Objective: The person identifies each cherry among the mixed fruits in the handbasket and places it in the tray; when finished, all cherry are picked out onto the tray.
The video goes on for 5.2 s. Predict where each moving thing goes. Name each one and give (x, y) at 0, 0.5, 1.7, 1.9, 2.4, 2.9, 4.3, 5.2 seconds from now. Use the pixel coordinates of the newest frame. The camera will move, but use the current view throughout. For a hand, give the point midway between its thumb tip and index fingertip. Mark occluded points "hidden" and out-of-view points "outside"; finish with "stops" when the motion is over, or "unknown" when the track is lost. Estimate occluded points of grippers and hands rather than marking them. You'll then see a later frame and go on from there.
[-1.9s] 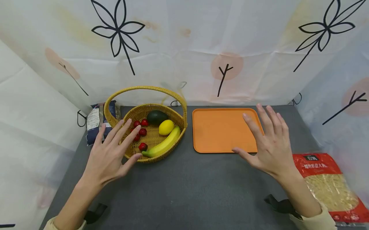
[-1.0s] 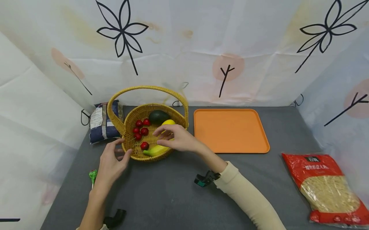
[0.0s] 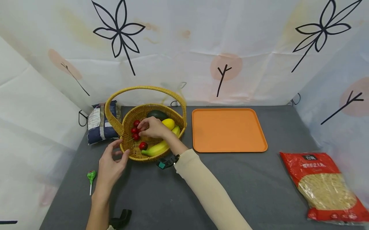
red cherry: (143, 146) (143, 146) (142, 141) (147, 138) (187, 132) (204, 114) (199, 118) (199, 118)
right hand: (137, 132) (137, 136) (139, 144) (144, 140) (186, 134) (201, 116) (198, 116) (140, 134)

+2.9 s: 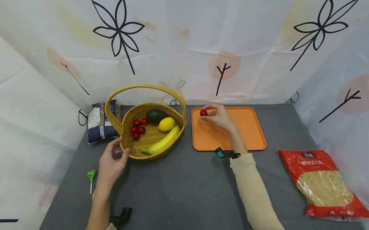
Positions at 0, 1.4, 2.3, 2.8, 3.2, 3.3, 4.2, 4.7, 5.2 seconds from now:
red cherry: (141, 130) (141, 130) (141, 130) (141, 130) (140, 129) (140, 130) (142, 129) (156, 128) (209, 116)
right hand: (200, 114) (198, 115) (140, 133) (135, 131) (135, 131) (135, 132) (137, 130) (151, 131) (204, 120)

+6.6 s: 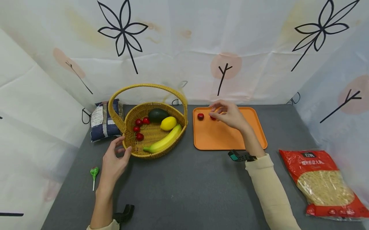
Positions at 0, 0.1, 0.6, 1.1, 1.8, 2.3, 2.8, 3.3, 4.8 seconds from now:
red cherry: (140, 137) (140, 137) (140, 137) (140, 137) (139, 137) (139, 137) (140, 136) (144, 135) (226, 116)
right hand: (209, 112) (206, 115) (165, 135) (136, 134) (133, 135) (135, 138) (136, 138) (140, 137) (225, 116)

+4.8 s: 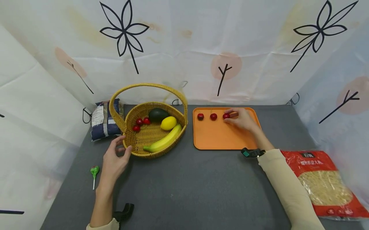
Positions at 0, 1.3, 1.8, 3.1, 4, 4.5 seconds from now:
red cherry: (146, 121) (146, 121) hidden (148, 132) (169, 132) (203, 130)
right hand: (225, 116) (193, 129) (143, 129) (145, 134) (165, 136) (199, 134)

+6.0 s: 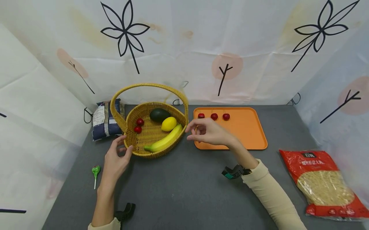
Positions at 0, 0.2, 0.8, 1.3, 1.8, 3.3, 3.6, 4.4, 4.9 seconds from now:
red cherry: (140, 122) (140, 122) (140, 122) (139, 123) (138, 127) (200, 130) (213, 131) stops
right hand: (187, 136) (170, 137) (138, 125) (135, 124) (134, 127) (198, 132) (212, 133) (211, 129) (173, 137)

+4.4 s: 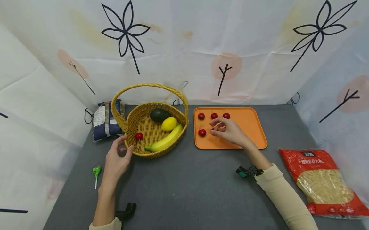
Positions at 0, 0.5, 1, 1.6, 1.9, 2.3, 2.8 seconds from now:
red cherry: (139, 137) (139, 137) (139, 137) (139, 136) (138, 136) (138, 134) (154, 132)
right hand: (210, 129) (174, 136) (140, 134) (136, 135) (135, 136) (135, 135) (151, 133)

